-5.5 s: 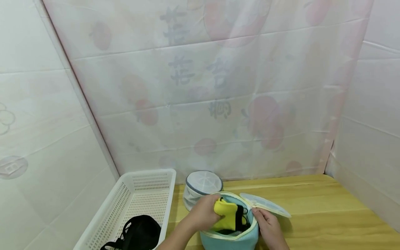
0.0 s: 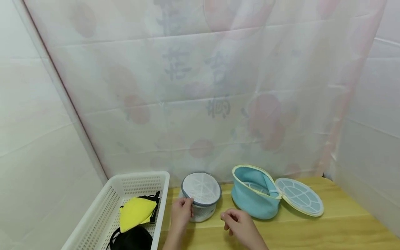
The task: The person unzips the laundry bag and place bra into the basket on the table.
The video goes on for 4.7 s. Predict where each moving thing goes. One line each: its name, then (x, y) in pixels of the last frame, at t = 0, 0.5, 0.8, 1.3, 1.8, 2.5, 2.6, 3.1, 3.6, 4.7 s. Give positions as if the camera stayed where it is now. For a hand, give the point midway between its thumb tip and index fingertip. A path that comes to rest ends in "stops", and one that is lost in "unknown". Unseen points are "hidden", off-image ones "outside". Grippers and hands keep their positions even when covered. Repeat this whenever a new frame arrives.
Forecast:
white mesh laundry bag with gray trim: (201, 197) (210, 217) (213, 222) (214, 220) (216, 215) (215, 213) (214, 213) (212, 213) (210, 213) (208, 213)
left hand: (197, 204) (195, 213) (196, 212) (198, 205) (200, 197) (201, 200) (201, 200) (220, 228) (217, 228) (209, 227)
right hand: (228, 219) (240, 214) (243, 216) (246, 217) (243, 216) (234, 222) (233, 222) (230, 223) (223, 230) (221, 233)

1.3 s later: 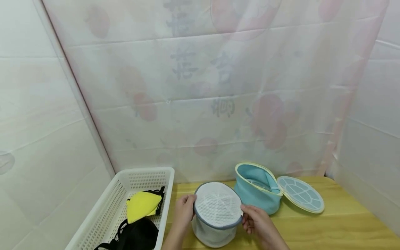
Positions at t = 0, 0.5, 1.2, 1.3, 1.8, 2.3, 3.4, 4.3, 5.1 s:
white mesh laundry bag with gray trim: (217, 214) (219, 209) (218, 207) (217, 207) (215, 206) (213, 207) (211, 206) (211, 208) (214, 209)
left hand: (202, 199) (203, 192) (205, 195) (204, 195) (222, 221) (220, 221) (212, 220) (201, 212) (218, 220)
right hand: (248, 211) (245, 210) (236, 216) (235, 216) (232, 217) (226, 223) (223, 226) (226, 222) (223, 221)

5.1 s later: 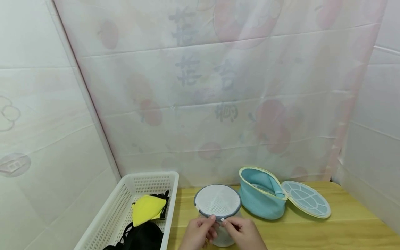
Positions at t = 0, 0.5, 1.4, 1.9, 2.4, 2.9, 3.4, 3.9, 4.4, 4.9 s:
white mesh laundry bag with gray trim: (218, 212) (217, 213) (217, 214) (215, 214) (215, 214) (212, 216) stops
left hand: (222, 224) (220, 223) (215, 220) (221, 224) (212, 218) (200, 213) (199, 213) (199, 211) (221, 221) (224, 224)

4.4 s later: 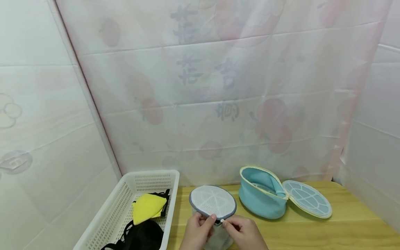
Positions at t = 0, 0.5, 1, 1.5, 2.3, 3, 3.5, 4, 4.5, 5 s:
left hand: (221, 220) (224, 223) (207, 215) (205, 211) (213, 218) (205, 211) (221, 222) (204, 214) (199, 210) (210, 215)
right hand: (229, 226) (227, 229) (230, 229) (231, 227) (227, 232) (230, 229) (228, 231) (234, 228) (237, 225) (245, 214)

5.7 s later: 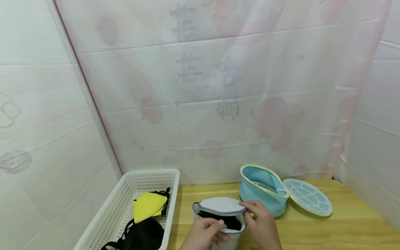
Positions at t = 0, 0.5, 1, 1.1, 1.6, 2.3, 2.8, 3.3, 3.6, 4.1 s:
black bra: (224, 221) (224, 221) (224, 221) (224, 221) (224, 221) (219, 223) (216, 224) (218, 227) (215, 223) hidden
left hand: (231, 228) (215, 236) outside outside (211, 244) (226, 226) (231, 233) (225, 234) (223, 223) unknown
right hand: (248, 209) (258, 200) (256, 202) (256, 202) (245, 217) (235, 217) stops

